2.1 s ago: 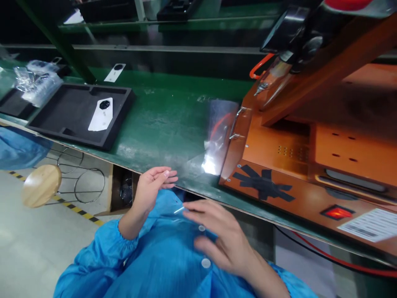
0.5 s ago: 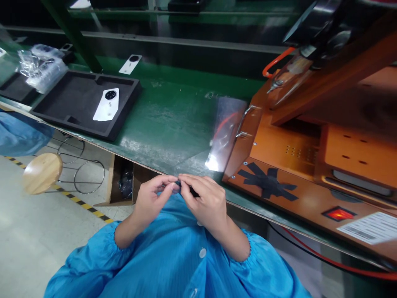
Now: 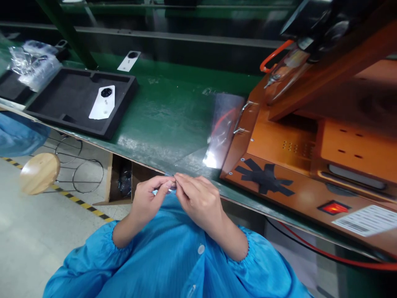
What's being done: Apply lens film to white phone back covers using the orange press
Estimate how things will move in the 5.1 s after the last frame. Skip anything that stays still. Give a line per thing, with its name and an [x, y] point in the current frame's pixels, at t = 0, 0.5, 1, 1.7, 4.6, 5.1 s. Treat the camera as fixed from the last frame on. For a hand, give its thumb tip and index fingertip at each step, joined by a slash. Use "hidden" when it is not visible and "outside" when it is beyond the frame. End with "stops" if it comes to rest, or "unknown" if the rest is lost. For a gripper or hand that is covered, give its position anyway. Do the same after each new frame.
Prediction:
white phone back cover: [129, 60] [129, 60] [129, 60] [129, 60] [129, 60] [169, 52]
clear lens film: [172, 183] [178, 179] [177, 180] [174, 177] [167, 169] hidden
left hand: [171, 182]/[176, 182] [167, 176]/[168, 180] [170, 175]/[167, 160] [171, 176]/[172, 178] [138, 79]/[136, 78] unknown
right hand: [178, 181]/[172, 180] [185, 173]/[182, 162] [186, 174]/[185, 173] [180, 178]/[173, 173] [178, 165]/[177, 169] unknown

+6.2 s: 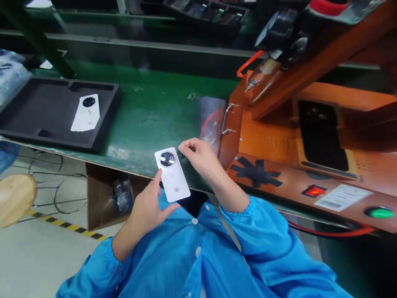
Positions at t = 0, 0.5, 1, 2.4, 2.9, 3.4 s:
white phone back cover: [172, 174] [173, 174] [173, 174] [168, 173] [361, 179] [369, 157]
clear lens film: [169, 156] [168, 159] [169, 160] [166, 157] [346, 141] hidden
left hand: [175, 201]/[161, 171] [180, 202]/[169, 177] [179, 201]/[170, 178] [171, 201]/[167, 177] [270, 164]/[281, 151] unknown
right hand: [180, 145]/[180, 152] [173, 153]/[174, 160] [173, 153]/[174, 160] [179, 201]/[171, 189] [366, 223]/[385, 202] [381, 167]/[343, 157]

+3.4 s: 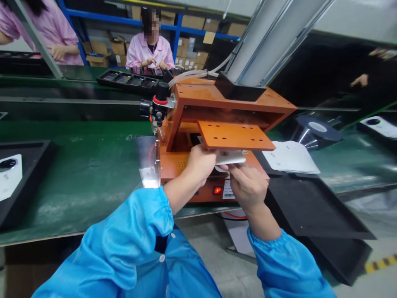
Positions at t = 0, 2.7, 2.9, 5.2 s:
white phone back cover: [223, 167] hidden hidden [211, 176]
white phone back cover: hidden [149, 219] [176, 233] hidden

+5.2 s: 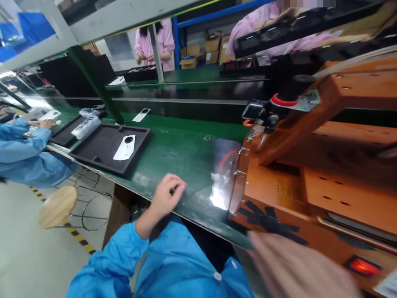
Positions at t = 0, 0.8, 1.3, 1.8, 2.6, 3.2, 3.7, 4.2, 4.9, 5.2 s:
white phone back cover: [141, 115] [146, 112] [164, 113] [173, 107] [173, 175] [169, 176] [169, 176] [173, 184] [178, 191] [178, 191]
clear lens film: hidden hidden hidden hidden [209, 185] [208, 184] [202, 202] [185, 173] [176, 179] [177, 180]
left hand: [181, 183]/[185, 185] [151, 118]/[146, 115] [168, 115]/[159, 116] [179, 103]/[174, 105] [202, 201]/[202, 190] [197, 195]/[200, 197] [207, 214]/[206, 197] [177, 212]/[177, 194] [185, 217]/[184, 205] [185, 218]/[184, 205]
right hand: [238, 253]/[229, 238] [194, 214]/[194, 201] unknown

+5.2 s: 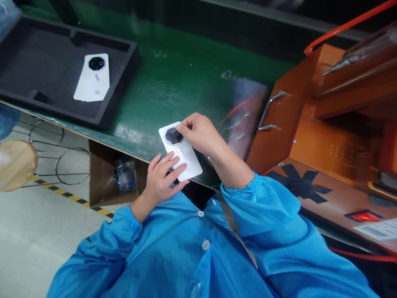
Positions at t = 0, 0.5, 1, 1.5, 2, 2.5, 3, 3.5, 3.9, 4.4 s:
white phone back cover: [390, 180] [390, 180] [390, 180] [390, 180] [390, 180] outside outside outside [252, 209] [240, 219]
white phone back cover: [181, 151] [180, 151] [180, 151] [181, 152] [180, 151] [354, 261] outside outside outside outside
clear lens film: [174, 136] [174, 135] [173, 136] [172, 136] [174, 135] [266, 187] outside outside hidden hidden
left hand: [186, 179]/[186, 166] [186, 179]/[185, 166] [186, 179]/[186, 166] [186, 178]/[185, 166] [178, 176]/[182, 168] [242, 164]/[251, 146] unknown
right hand: [179, 127]/[180, 134] [180, 126]/[180, 132] [179, 126]/[179, 132] [180, 127]/[179, 129] [192, 179]/[180, 167] outside/[326, 270] outside outside outside outside

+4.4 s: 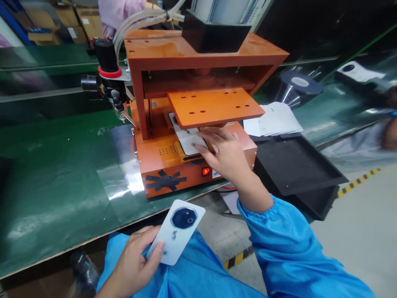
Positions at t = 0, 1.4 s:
white phone back cover: [177, 232] [172, 219]
white phone back cover: [188, 137] [195, 150]
left hand: [164, 240]/[166, 247] [164, 219]/[169, 226]
right hand: [195, 147]/[193, 140] [188, 228]/[191, 243]

